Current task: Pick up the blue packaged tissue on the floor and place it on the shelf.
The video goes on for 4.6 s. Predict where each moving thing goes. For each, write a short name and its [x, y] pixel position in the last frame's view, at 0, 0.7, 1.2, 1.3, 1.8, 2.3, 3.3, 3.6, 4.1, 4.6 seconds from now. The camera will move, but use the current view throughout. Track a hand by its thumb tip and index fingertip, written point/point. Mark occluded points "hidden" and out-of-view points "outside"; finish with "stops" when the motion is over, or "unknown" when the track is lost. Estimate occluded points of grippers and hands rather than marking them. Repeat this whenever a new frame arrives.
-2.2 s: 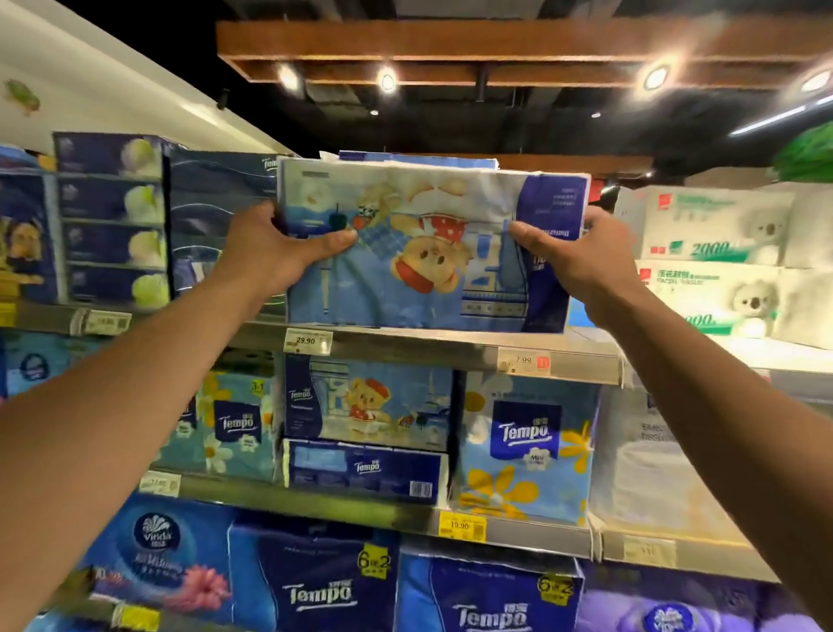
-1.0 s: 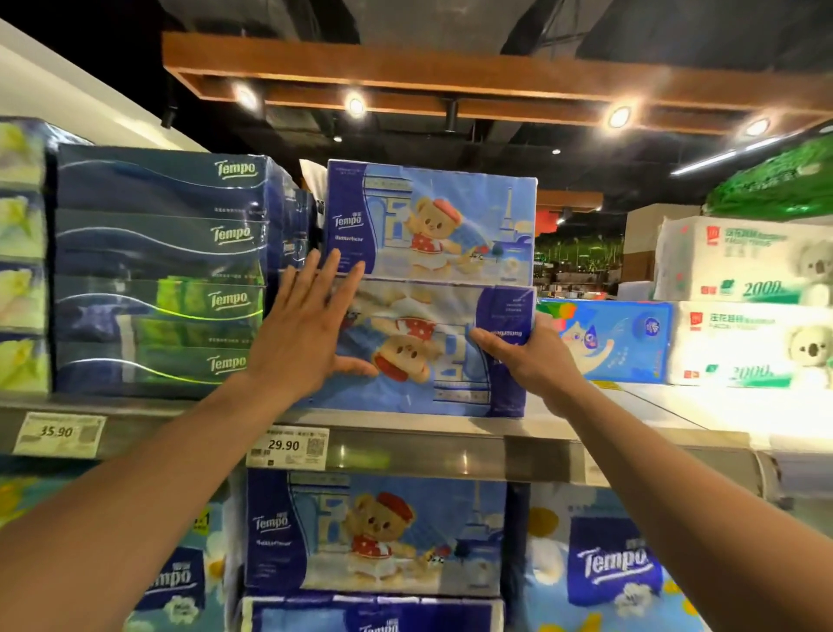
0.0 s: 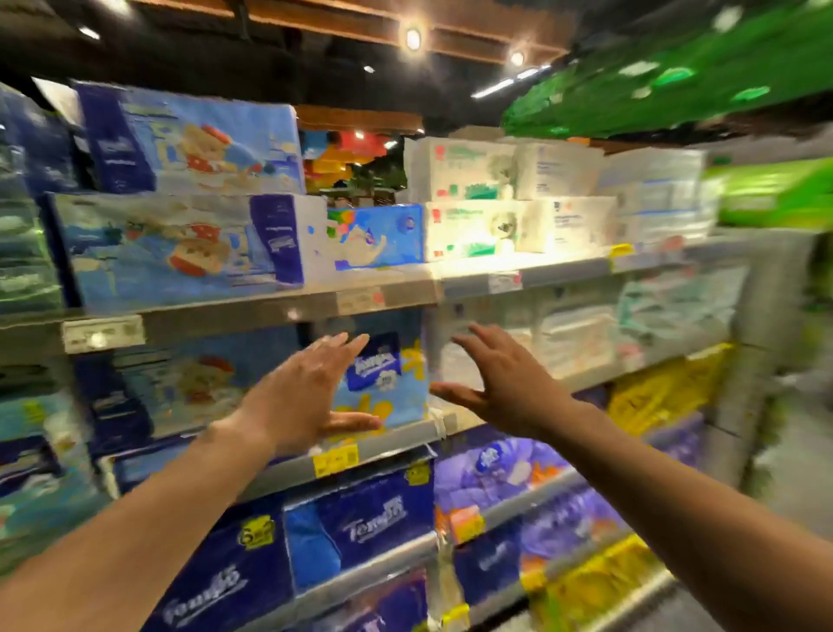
left hand: [387, 422]/[366, 331] outside outside outside outside outside outside outside outside outside
right hand: [428, 384]/[455, 346] outside outside outside outside outside outside outside outside outside

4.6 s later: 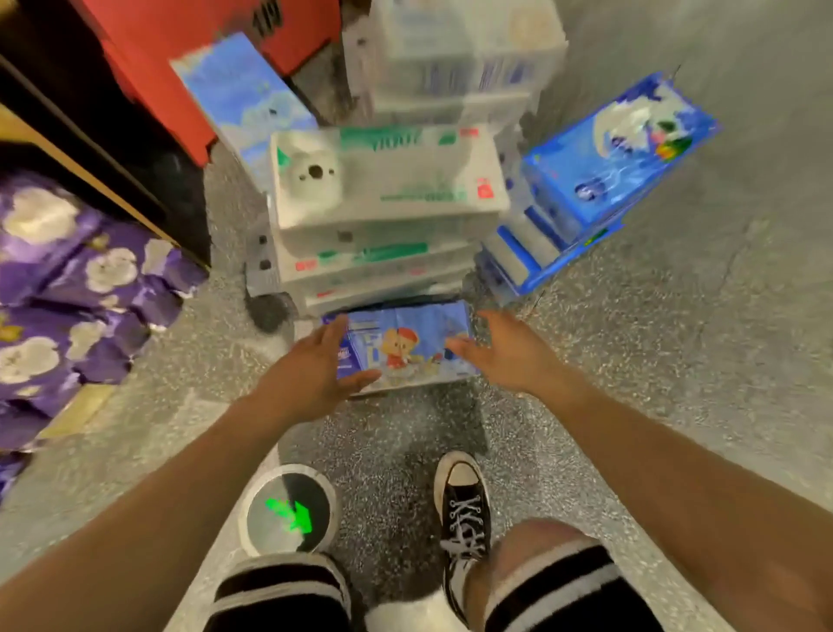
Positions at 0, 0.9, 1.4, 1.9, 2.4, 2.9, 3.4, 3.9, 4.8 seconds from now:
blue Tempo bear tissue pack: [404, 347] [403, 358] [451, 343] outside hidden hidden hidden hidden hidden
left hand: [378, 373]/[343, 310] [362, 355]/[346, 359] [402, 270]/[353, 278] unknown
right hand: [443, 340]/[470, 312] [434, 338]/[444, 335] [531, 319]/[548, 325] unknown

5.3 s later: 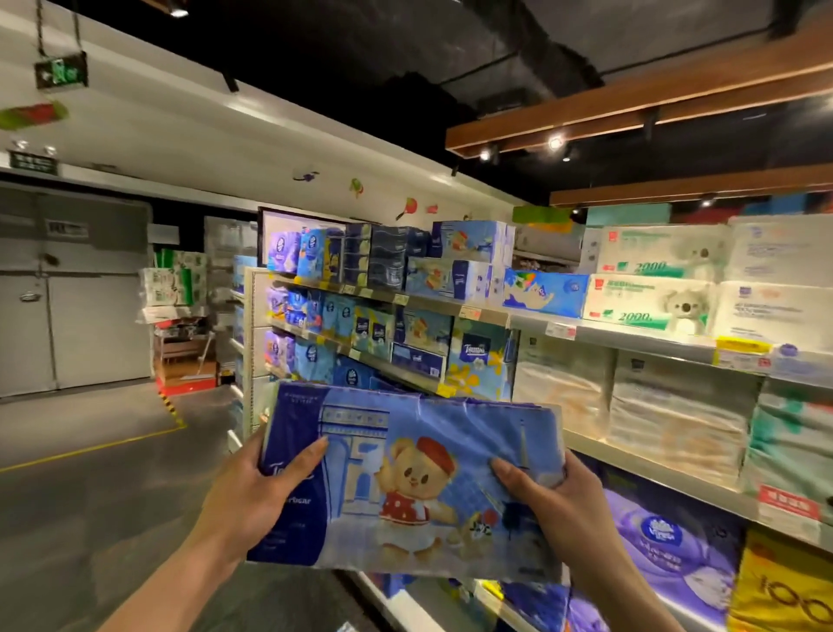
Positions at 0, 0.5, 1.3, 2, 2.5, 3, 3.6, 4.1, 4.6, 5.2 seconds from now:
blue Tempo bear tissue pack: [410, 481] [359, 343] [374, 275] [413, 232] [430, 237] [430, 238] [414, 241] [414, 241] hidden hidden
left hand: [324, 438]/[314, 435] [317, 329]/[316, 327] [358, 266]/[358, 267] [400, 227]/[396, 222] [420, 233]/[415, 217] [427, 250]/[423, 221] [415, 278]/[415, 250] [398, 314]/[418, 288] [364, 395]/[427, 393] outside
right hand: [496, 469]/[513, 463] [401, 335]/[417, 335] [401, 273]/[420, 273] [436, 224]/[448, 220] [456, 233]/[465, 232] [455, 235]/[471, 235] [421, 268]/[445, 244] [408, 319]/[432, 308] [395, 421]/[425, 428] outside

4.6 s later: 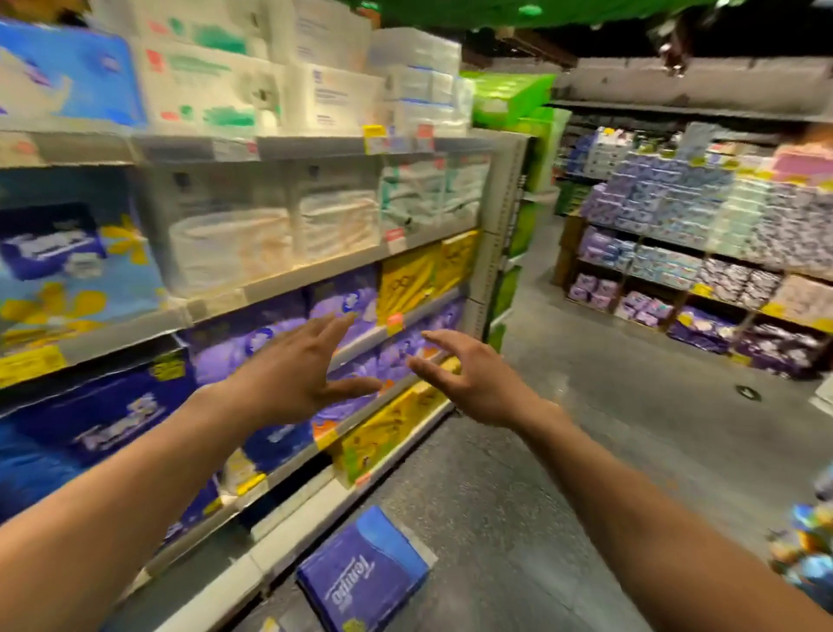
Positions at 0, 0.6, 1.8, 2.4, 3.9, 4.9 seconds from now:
left hand: [383, 386]/[359, 308] [733, 384]/[698, 338] [804, 277]/[802, 269] [813, 258]/[812, 257] outside outside
right hand: [409, 368]/[422, 339] [758, 390]/[768, 374] outside outside outside outside

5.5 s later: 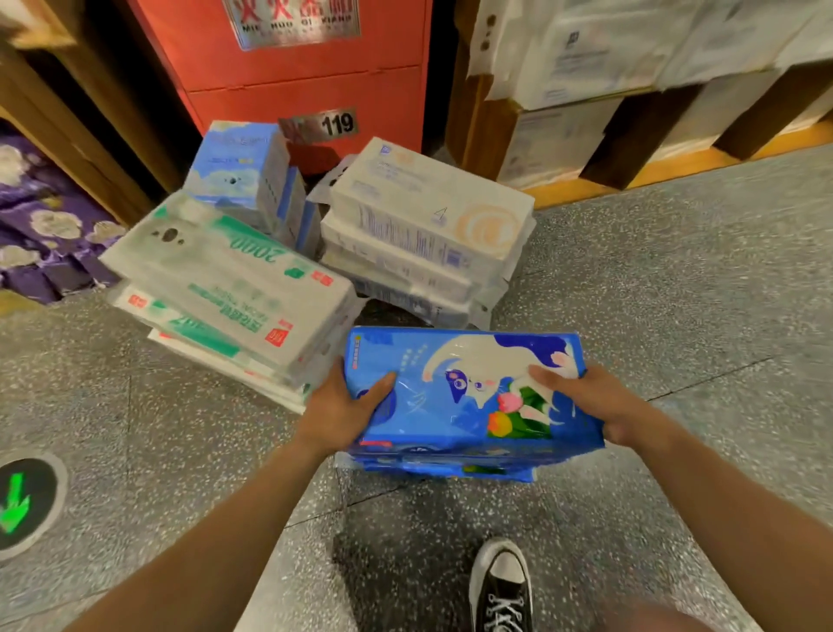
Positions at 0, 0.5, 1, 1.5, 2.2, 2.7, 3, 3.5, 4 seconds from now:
blue cat-print tissue pack: [469, 394] [481, 261] hidden hidden hidden hidden hidden hidden hidden
left hand: [395, 376]/[362, 358] [300, 226]/[254, 184] unknown
right hand: [531, 376]/[530, 375] [649, 185]/[645, 188] unknown

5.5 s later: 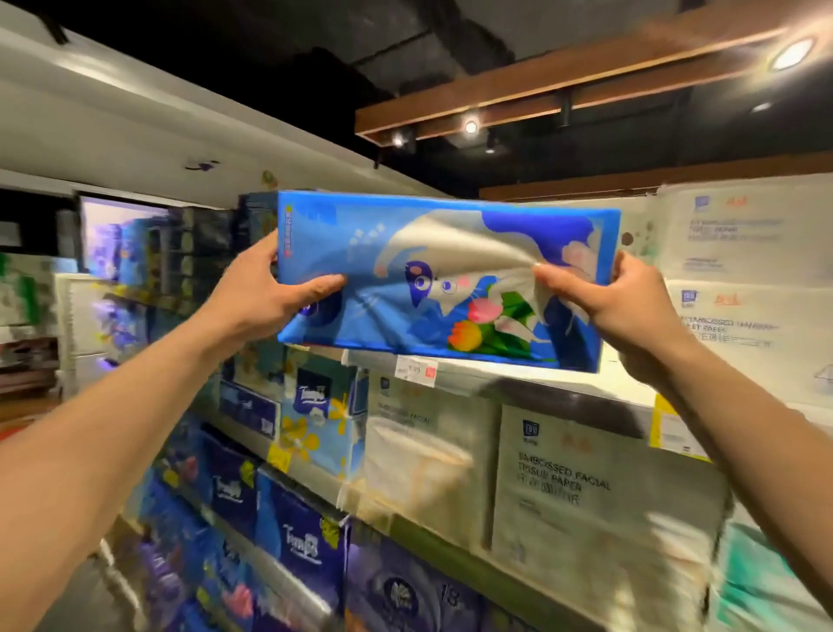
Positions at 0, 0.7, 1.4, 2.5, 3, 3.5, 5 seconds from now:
blue cat-print tissue pack: [445, 280] [401, 305] [393, 302] [385, 299] [385, 299] hidden hidden
left hand: [343, 280]/[325, 242] [361, 302]/[351, 270] [374, 302]/[359, 261] [393, 318]/[392, 278] [477, 451]/[525, 389] unknown
right hand: [540, 270]/[554, 255] [425, 297]/[468, 295] [418, 306]/[449, 313] [400, 325]/[439, 305] [515, 481]/[598, 437] unknown

